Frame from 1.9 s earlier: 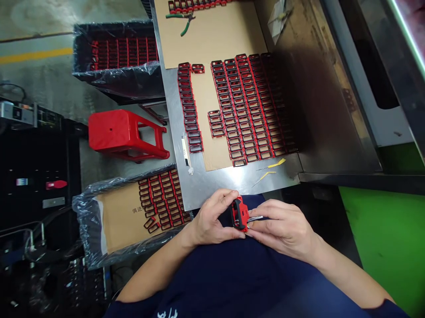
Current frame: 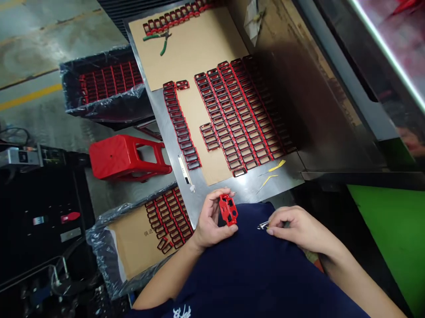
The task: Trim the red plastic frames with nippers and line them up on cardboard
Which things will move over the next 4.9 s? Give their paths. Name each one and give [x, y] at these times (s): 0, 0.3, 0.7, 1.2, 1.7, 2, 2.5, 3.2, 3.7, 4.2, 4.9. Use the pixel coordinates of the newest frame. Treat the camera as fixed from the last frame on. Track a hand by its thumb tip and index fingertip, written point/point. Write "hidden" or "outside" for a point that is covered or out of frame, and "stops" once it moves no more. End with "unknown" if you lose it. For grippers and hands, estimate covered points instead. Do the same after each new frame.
small metal nippers: [264, 226] [272, 209] [268, 209] [263, 209] [269, 220] [257, 228] [262, 229] [263, 242] [261, 242] stops
red and black plastic frame: [228, 209] [196, 119] [190, 105] [185, 91] stops
red and black plastic frame: [212, 147] [212, 147] [212, 147] [212, 151] [212, 157] [245, 211] [251, 242] [245, 244] [242, 242] [242, 239] [241, 238]
left hand: [234, 226]/[222, 192] [205, 126]/[195, 122] [193, 90]/[182, 93] [210, 135]/[209, 130] [216, 161]/[215, 166] [247, 220]/[244, 198] [256, 273]/[255, 223] [255, 269]/[246, 224] [253, 269]/[241, 222] stops
right hand: [268, 228]/[273, 234] [274, 211]/[277, 219] unknown

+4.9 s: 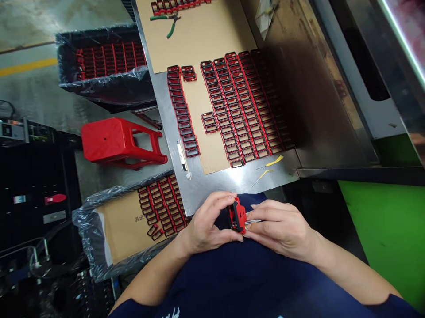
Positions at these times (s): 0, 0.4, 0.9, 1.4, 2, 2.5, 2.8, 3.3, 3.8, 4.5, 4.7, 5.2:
small metal nippers: [253, 223] [251, 225] [250, 224] [255, 203] [256, 195] [256, 207] [261, 211] [250, 201] [259, 221] [256, 219] [255, 219] [252, 223]
red and black plastic frame: [237, 216] [236, 215] [213, 208] [201, 113] [195, 96] [190, 84] stops
red and black plastic frame: [211, 129] [211, 129] [211, 129] [211, 129] [211, 129] [212, 134] [219, 168] [240, 213] [241, 218] [239, 214] stops
left hand: [245, 247]/[238, 198] [244, 243]/[234, 199] [222, 229]/[208, 194] [209, 119]/[199, 113] [205, 95]/[199, 89] [213, 138]/[212, 134] [219, 164]/[219, 156] [243, 230]/[244, 195] [250, 249]/[246, 199] [247, 244]/[242, 196] stops
right hand: [248, 234]/[248, 233] [248, 233]/[257, 238] [255, 226]/[256, 226] [259, 203]/[257, 208] [259, 195]/[259, 203] [260, 208]/[261, 214] [265, 213]/[261, 212] [260, 200]/[255, 202] [253, 235]/[255, 232] [249, 232]/[251, 228] [249, 232]/[249, 228] [250, 234]/[254, 235]

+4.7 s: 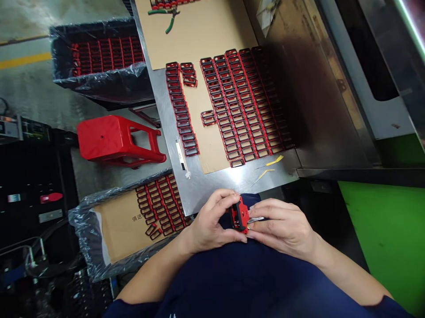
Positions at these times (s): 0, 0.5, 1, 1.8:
small metal nippers: [256, 220] [253, 224] [250, 213] [260, 196]
red and black plastic frame: [240, 215] [239, 215] [232, 212] [202, 109]
left hand: [248, 247]/[244, 196] [246, 246]/[242, 197] [241, 237]/[231, 195] [212, 117]/[200, 111]
right hand: [250, 234]/[249, 230] [250, 236]/[255, 237] [251, 219]/[261, 216] [264, 197]/[265, 201]

